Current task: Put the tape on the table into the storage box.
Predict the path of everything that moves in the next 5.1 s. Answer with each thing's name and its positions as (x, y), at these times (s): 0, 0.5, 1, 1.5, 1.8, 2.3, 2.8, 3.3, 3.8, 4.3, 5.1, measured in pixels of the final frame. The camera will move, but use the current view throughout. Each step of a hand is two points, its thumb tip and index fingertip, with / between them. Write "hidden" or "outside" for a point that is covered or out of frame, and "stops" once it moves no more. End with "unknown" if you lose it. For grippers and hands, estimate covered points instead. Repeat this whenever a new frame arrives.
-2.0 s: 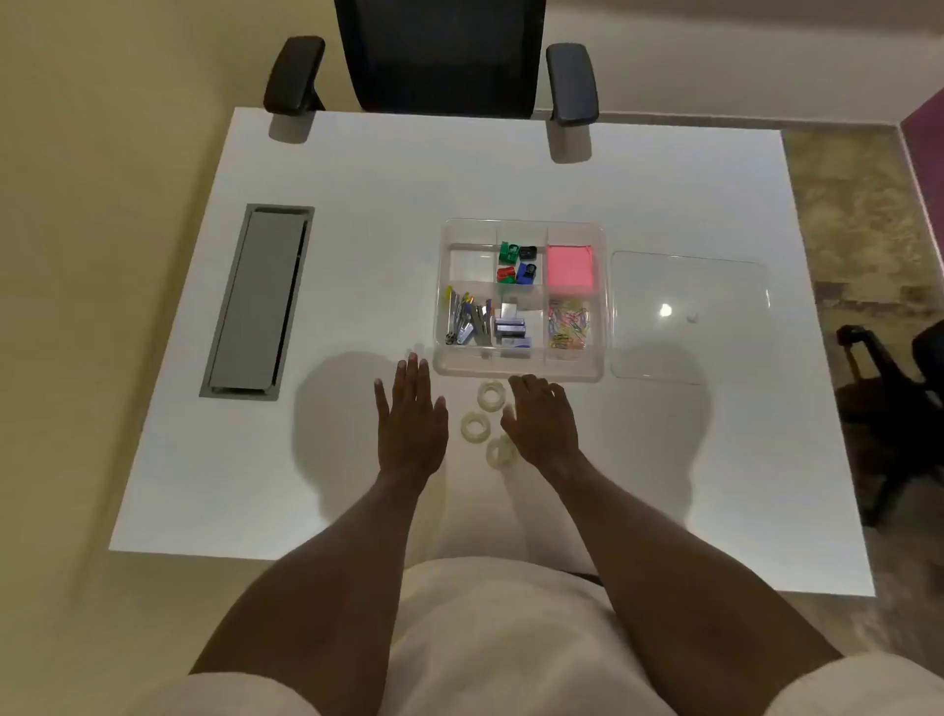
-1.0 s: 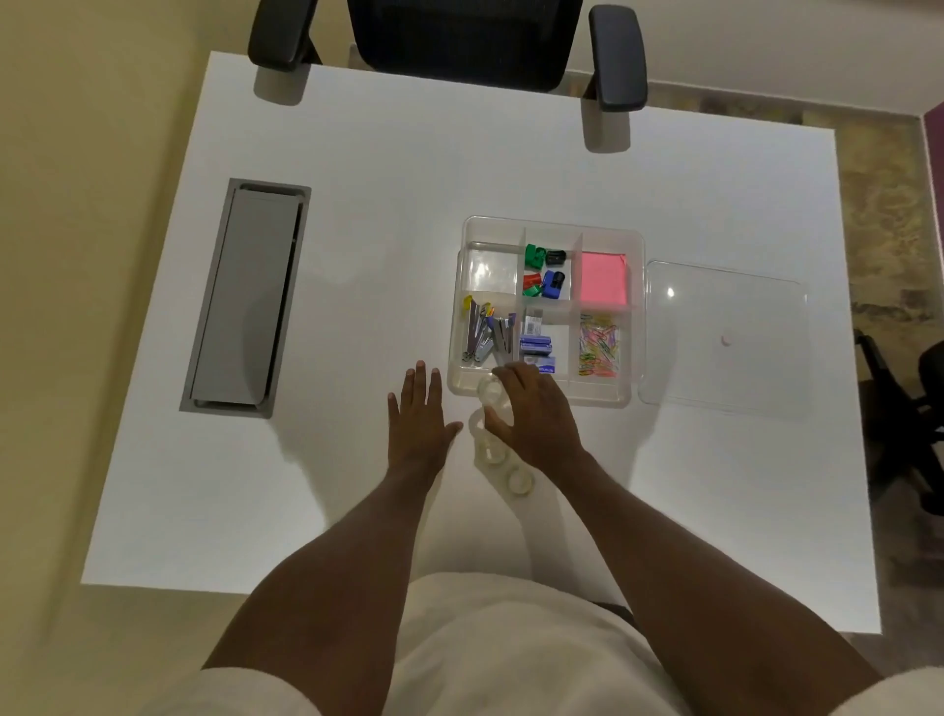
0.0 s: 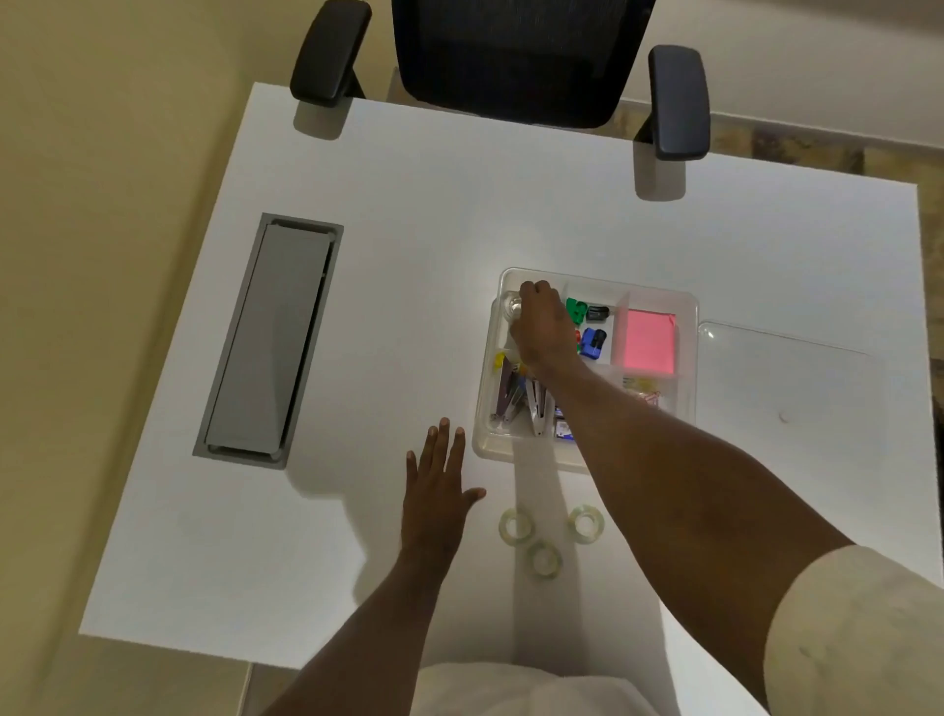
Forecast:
clear tape roll: (586, 524) (586, 524) (583, 520) (569, 507) (553, 405) (533, 314) stops
clear tape roll: (516, 526) (516, 526) (516, 526) (516, 526) (516, 526) (516, 526) (516, 526) (516, 526) (512, 524) (506, 441) (510, 325)
right hand: (536, 320)/(528, 305) (523, 420)/(528, 405) (568, 547)/(590, 498) (561, 532)/(577, 491) (545, 433)/(559, 391) (550, 328)/(544, 307) (561, 336)/(549, 318) (519, 462)/(521, 447) (508, 551)/(513, 505) (503, 462)/(515, 420) (505, 334)/(532, 304)

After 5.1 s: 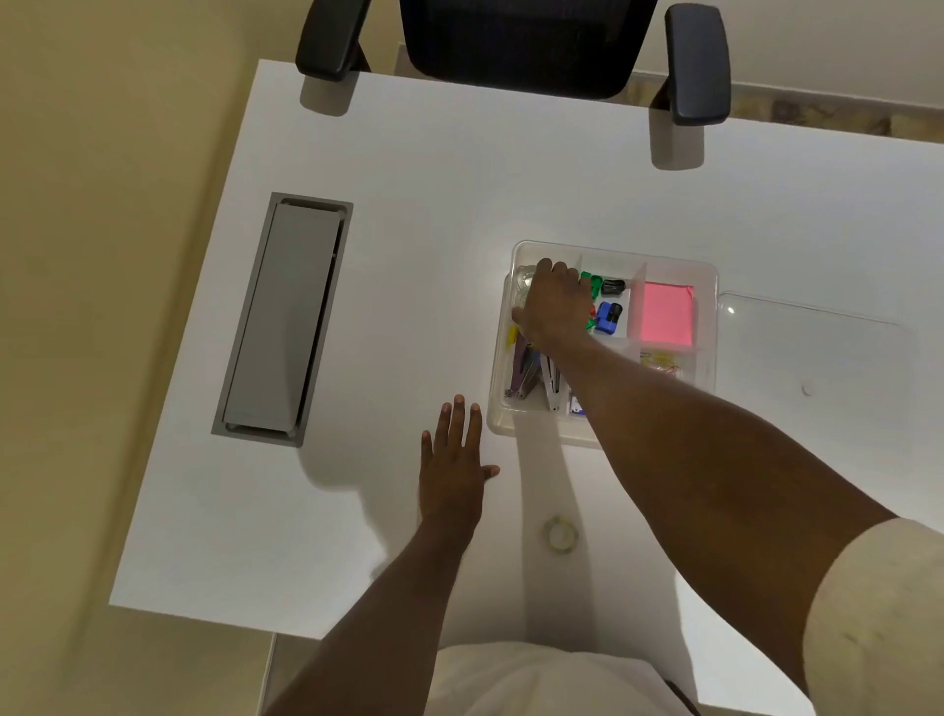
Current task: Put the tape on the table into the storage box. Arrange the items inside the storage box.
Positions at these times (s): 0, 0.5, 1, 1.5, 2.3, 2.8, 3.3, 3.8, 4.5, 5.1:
clear tape roll: (559, 534) (559, 534) (559, 534) (553, 539) (558, 304) (547, 298) (556, 297) (549, 299) hidden hidden
left hand: (496, 465)/(471, 404) (496, 465)/(471, 405) (501, 466)/(472, 406) (500, 466)/(473, 405) (498, 466)/(471, 404) (497, 465)/(470, 404) (499, 356)/(495, 323) (522, 291)/(522, 274) (533, 292)/(528, 278) (526, 295)/(529, 278)
right hand: (519, 310)/(546, 278) (538, 320)/(550, 298) (532, 473)/(532, 451) (555, 564)/(545, 522) (554, 323)/(563, 290) (540, 310)/(559, 283) (571, 310)/(569, 286) (569, 305)/(568, 292) (557, 303)/(564, 293) (573, 312)/(571, 299)

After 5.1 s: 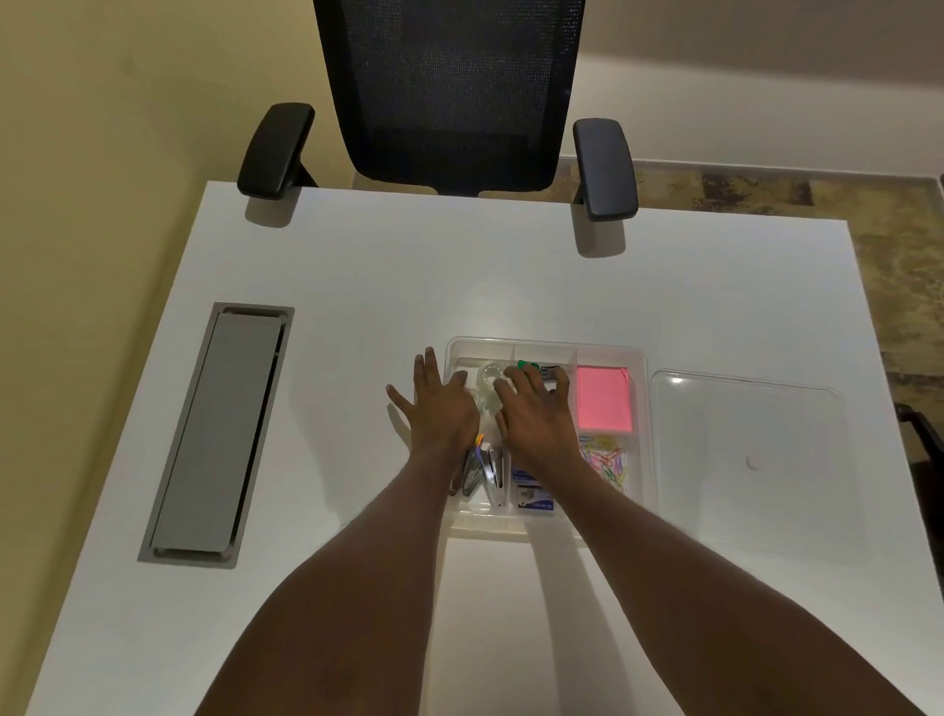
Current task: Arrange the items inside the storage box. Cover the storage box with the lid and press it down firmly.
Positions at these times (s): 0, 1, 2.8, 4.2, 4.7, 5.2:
left hand: (461, 391)/(465, 371) (472, 402)/(469, 400) (474, 401)/(475, 383) (545, 502)/(539, 450) (679, 507)/(671, 463) (704, 485)/(677, 440)
right hand: (506, 406)/(506, 391) (492, 428)/(496, 416) (496, 443)/(513, 407) (695, 514)/(701, 492) (805, 514)/(811, 491) (835, 472)/(865, 453)

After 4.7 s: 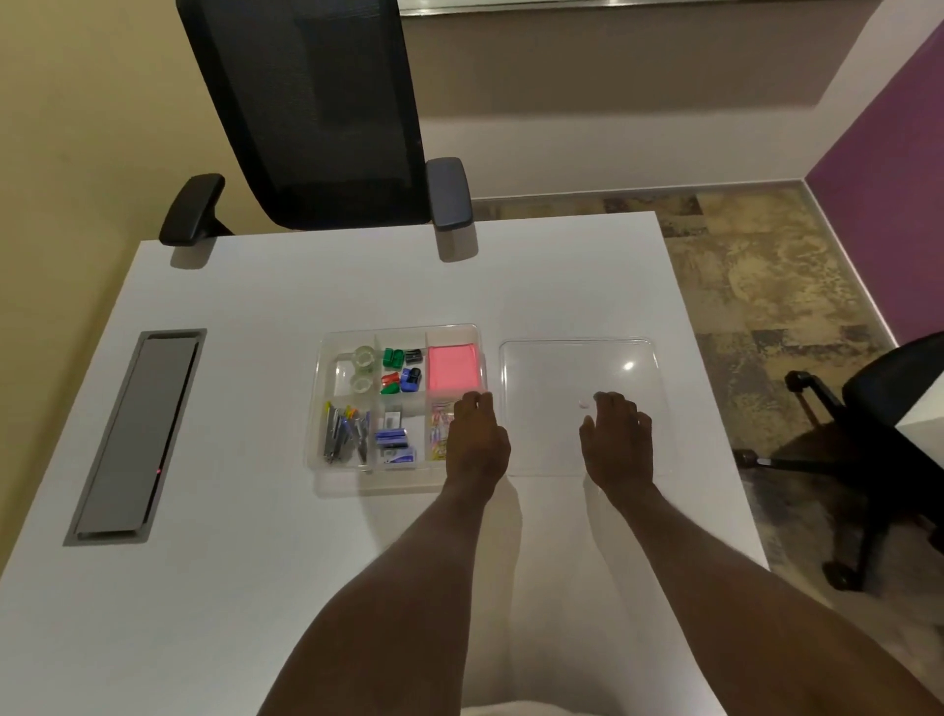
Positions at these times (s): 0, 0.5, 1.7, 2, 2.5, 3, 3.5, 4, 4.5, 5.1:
clear plastic box lid: (583, 407) (582, 404) (574, 394) (531, 371) (418, 325) (382, 343) (384, 384) (402, 397) stops
left hand: (491, 427)/(489, 397) (530, 418)/(511, 388) (484, 390)/(475, 378) (410, 383)/(427, 390) (292, 333)/(295, 328) (252, 343)/(249, 352) (276, 391)/(272, 388) (307, 397)/(303, 396) (316, 393)/(312, 393) (316, 399)/(314, 401)
right hand: (595, 423)/(603, 406) (633, 393)/(658, 377) (687, 370)/(674, 367) (650, 358)/(631, 356) (541, 318)/(530, 321) (493, 306)/(506, 315) (464, 375)/(475, 375) (477, 377)/(483, 378) stops

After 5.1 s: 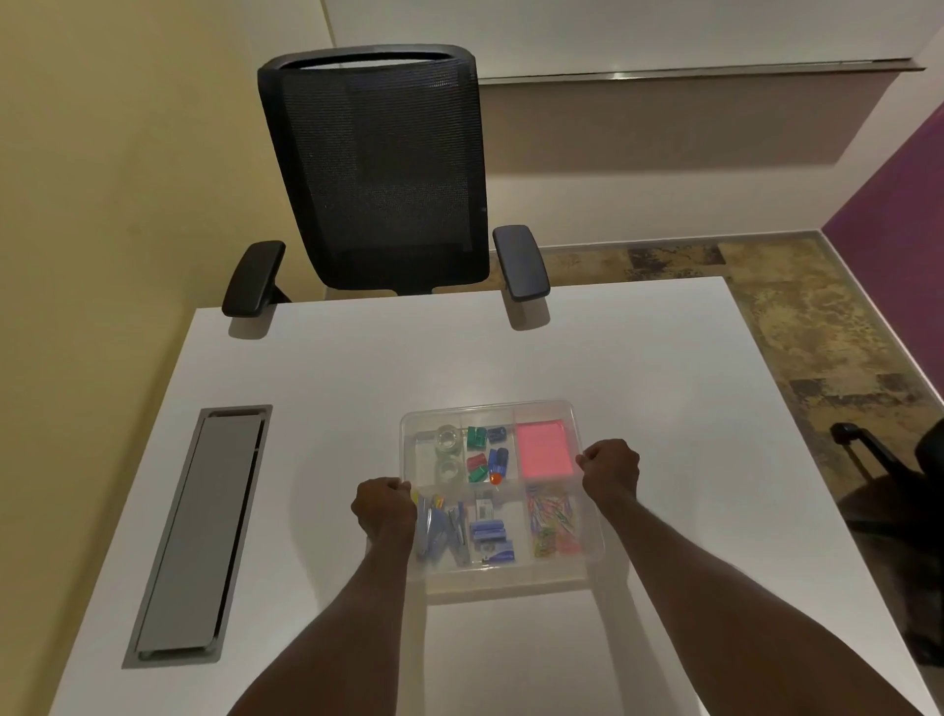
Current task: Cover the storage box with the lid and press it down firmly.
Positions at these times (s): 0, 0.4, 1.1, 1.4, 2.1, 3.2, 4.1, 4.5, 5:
left hand: (406, 490)/(402, 491) (486, 442)/(467, 398) (523, 433)/(513, 395) (501, 436)/(483, 398) (445, 447)/(409, 412) (448, 499)/(415, 465) (449, 499)/(417, 463) (454, 516)/(433, 476) (511, 581)/(493, 525)
right hand: (584, 460)/(586, 463) (556, 435)/(574, 403) (538, 439)/(557, 399) (540, 446)/(557, 402) (540, 447)/(556, 403) (544, 450)/(561, 419) (560, 495)/(569, 461) (543, 529)/(554, 490) (515, 590)/(520, 540)

